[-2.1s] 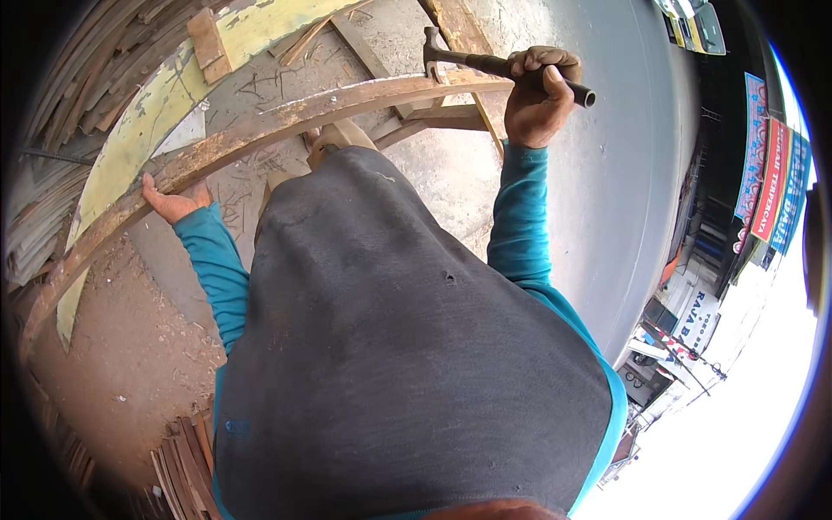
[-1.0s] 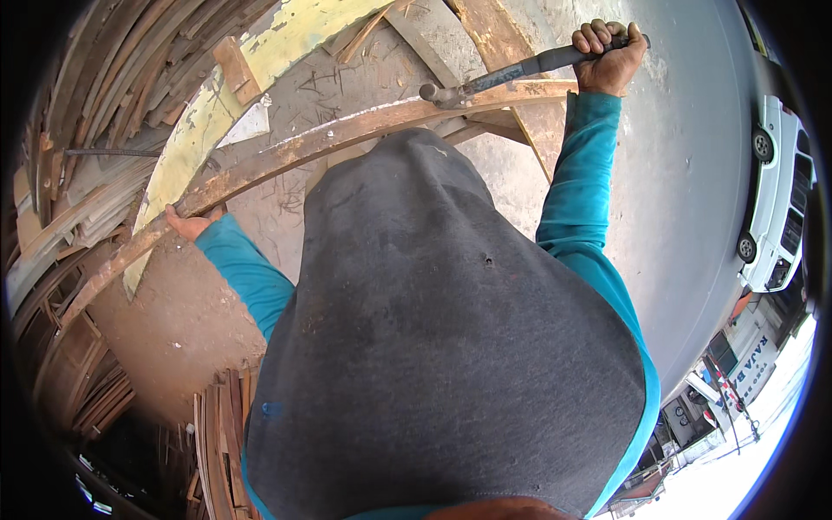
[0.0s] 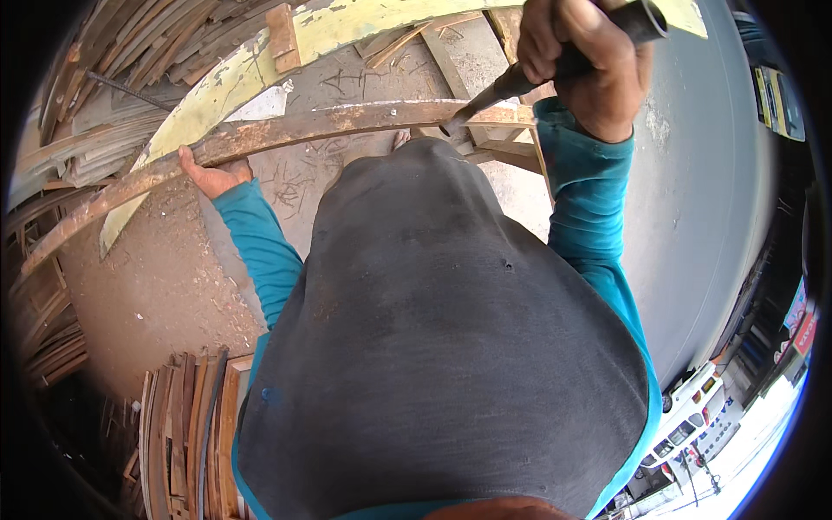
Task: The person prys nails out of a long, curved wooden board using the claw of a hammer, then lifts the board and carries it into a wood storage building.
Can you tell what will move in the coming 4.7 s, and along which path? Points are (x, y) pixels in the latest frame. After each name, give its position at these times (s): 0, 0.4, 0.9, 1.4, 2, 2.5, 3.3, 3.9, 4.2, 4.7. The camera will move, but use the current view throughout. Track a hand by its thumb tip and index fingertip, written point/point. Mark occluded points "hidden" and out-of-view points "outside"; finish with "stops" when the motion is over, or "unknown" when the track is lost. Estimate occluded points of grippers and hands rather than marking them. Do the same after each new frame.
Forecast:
claw hammer: (523, 78) (454, 145) (480, 94) (471, 136) (483, 153) (482, 152) (501, 158) (495, 109) (477, 114) (418, 122)
long brown wooden board: (289, 129) (269, 133) (268, 132) (264, 135) (277, 128) (280, 125) (278, 130) (273, 129) (276, 135) (286, 133)
left hand: (182, 148)/(190, 130) (191, 144)/(197, 129) (193, 143)/(200, 128) (199, 140)/(205, 128) (205, 133)/(216, 122) (210, 130)/(217, 124) (212, 135)/(220, 123) (204, 135)/(216, 119) (206, 137)/(221, 127) (222, 128)/(232, 121)
right hand: (576, 11)/(568, 36) (596, 97)/(558, 112) (640, 101)/(606, 104) (643, 190)/(602, 178) (608, 225)/(580, 218) (618, 217)/(590, 213) (665, 197)/(626, 206) (631, 105)/(611, 115) (634, 123)/(605, 133) outside/(514, 47)

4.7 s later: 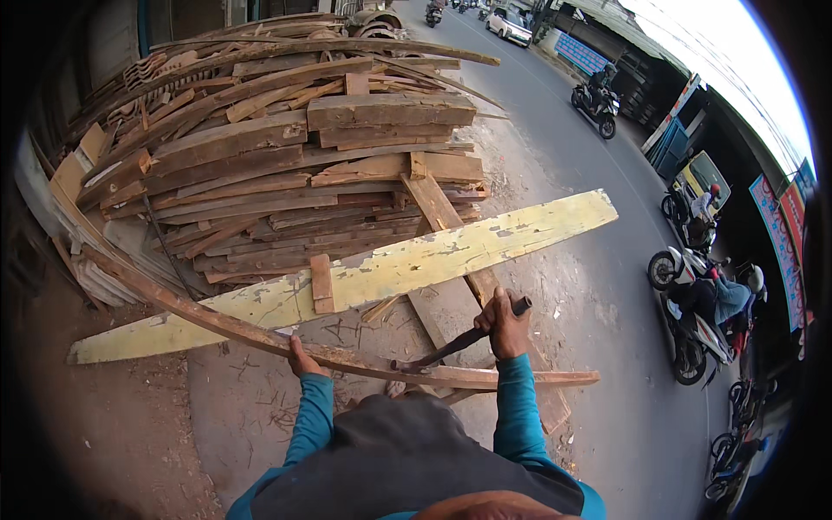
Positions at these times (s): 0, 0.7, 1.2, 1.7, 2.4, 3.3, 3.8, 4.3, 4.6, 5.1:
claw hammer: (458, 344) (483, 348) (485, 371) (483, 364) (420, 253) (386, 237) (360, 258) (356, 259) (311, 255) (202, 285)
long brown wooden board: (335, 359) (339, 351) (351, 356) (319, 351) (306, 350) (339, 343) (280, 313) (300, 313) stops
small wooden block: (321, 283) (321, 283) (321, 283) (321, 283) (321, 283) (321, 283) (321, 283) (327, 279) (281, 302) (263, 316)
left hand: (291, 339)/(291, 337) (294, 330)/(297, 321) (297, 327)/(302, 315) (302, 332)/(303, 325) (300, 346)/(304, 344) (359, 352)/(364, 351) (345, 322)/(325, 320) (341, 302)/(320, 298) (291, 325)/(269, 314) (272, 338)/(258, 329)
right hand: (495, 289)/(493, 308) (563, 327)/(538, 341) (576, 382)/(549, 381) (585, 368)/(550, 374) (480, 213)/(467, 231) (415, 187)/(413, 203) (371, 227)/(373, 242) (364, 230)/(369, 247) (311, 223)/(321, 238) (183, 263)/(190, 267)

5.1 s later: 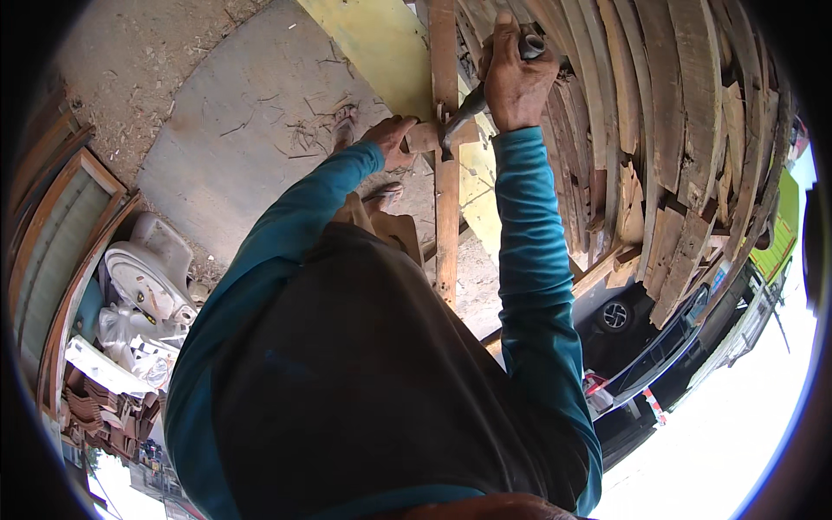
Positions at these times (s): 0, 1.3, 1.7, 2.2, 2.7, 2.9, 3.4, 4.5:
claw hammer: (473, 103) (478, 184) (490, 238) (448, 298) (481, 344) (540, 356) (538, 243) (532, 245)
long brown wooden board: (447, 166) (447, 166) (447, 166) (447, 166) (447, 166) (447, 166) (447, 166) (408, 219)
small wooden block: (439, 134) (438, 122) (423, 131) (388, 166) (374, 177) (360, 181) (474, 166) (484, 200)
left hand: (412, 155)/(415, 121) (413, 151)/(410, 119) (396, 156)/(385, 137) (371, 162)/(366, 163) (363, 178)/(355, 171) (362, 188)/(341, 168) (469, 182)/(441, 147) (418, 243)/(424, 229)
right hand: (503, 27)/(501, 51) (434, 246)/(451, 251) (459, 314)/(475, 313) (429, 379)/(443, 373) (476, 346)/(473, 346) (562, 328)/(542, 325) (558, 264)/(544, 249) (412, 320)/(427, 309)

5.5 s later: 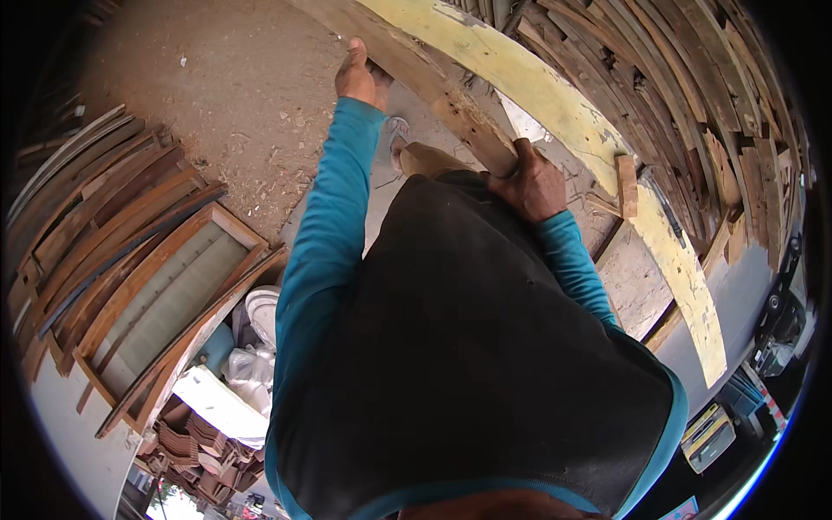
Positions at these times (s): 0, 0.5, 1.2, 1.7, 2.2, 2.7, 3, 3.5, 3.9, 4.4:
long brown wooden board: (449, 101) (299, 40) (235, 45) (173, 37) (132, 25) (104, 24) hidden hidden hidden hidden
left hand: (352, 41)/(367, 39) (234, 56)/(250, 56) (153, 122)/(166, 122) (112, 92)/(118, 91) (113, 109)/(119, 109) (94, 59)/(97, 61) (93, 40)/(95, 42) (87, 47)/(91, 49) unknown
right hand: (492, 176)/(517, 153) (345, 79)/(368, 52) (246, 65)/(255, 49) (190, 45)/(206, 27) (137, 30)/(148, 18) (106, 27)/(116, 17) (98, 18)/(106, 10) unknown

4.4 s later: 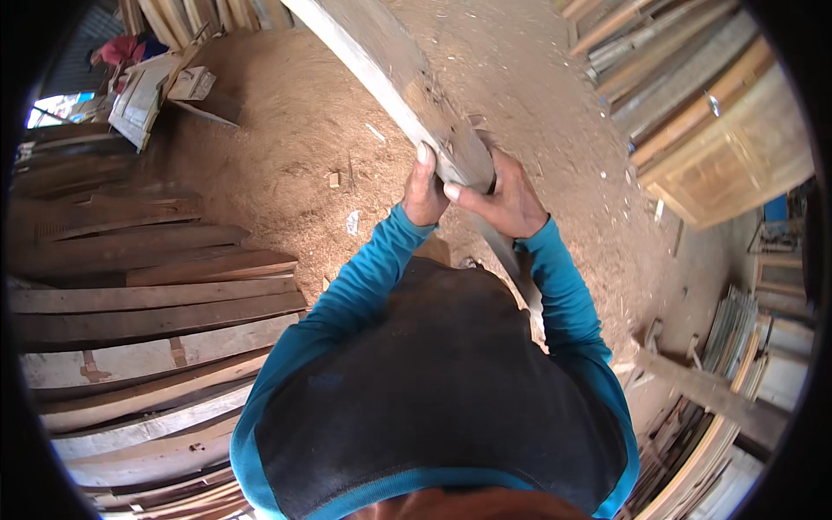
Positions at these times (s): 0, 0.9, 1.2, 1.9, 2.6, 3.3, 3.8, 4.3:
long brown wooden board: (452, 143) outside outside outside outside outside outside outside
left hand: (415, 140)/(473, 121) outside outside outside outside outside outside outside
right hand: (454, 190)/(464, 143) (575, 29)/(573, 52) outside outside/(523, 1) outside outside outside outside

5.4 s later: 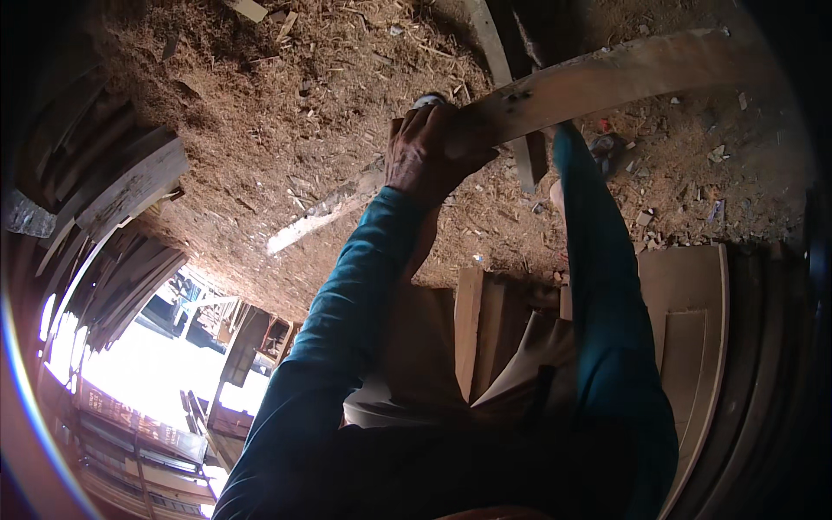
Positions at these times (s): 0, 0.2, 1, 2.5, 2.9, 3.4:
long brown wooden board: (474, 123) (497, 107) (488, 15) outside stops
short grey wooden batten: (503, 78) (524, 55) (511, 45) outside outside hidden
left hand: (489, 160)/(460, 110) (490, 152)/(458, 104) (503, 44)/(475, 11) (233, 302)/(216, 275) unknown
right hand: (541, 82)/(536, 73) (548, 78)/(540, 67) (525, 86)/(541, 68) (716, 313)/(724, 304) unknown

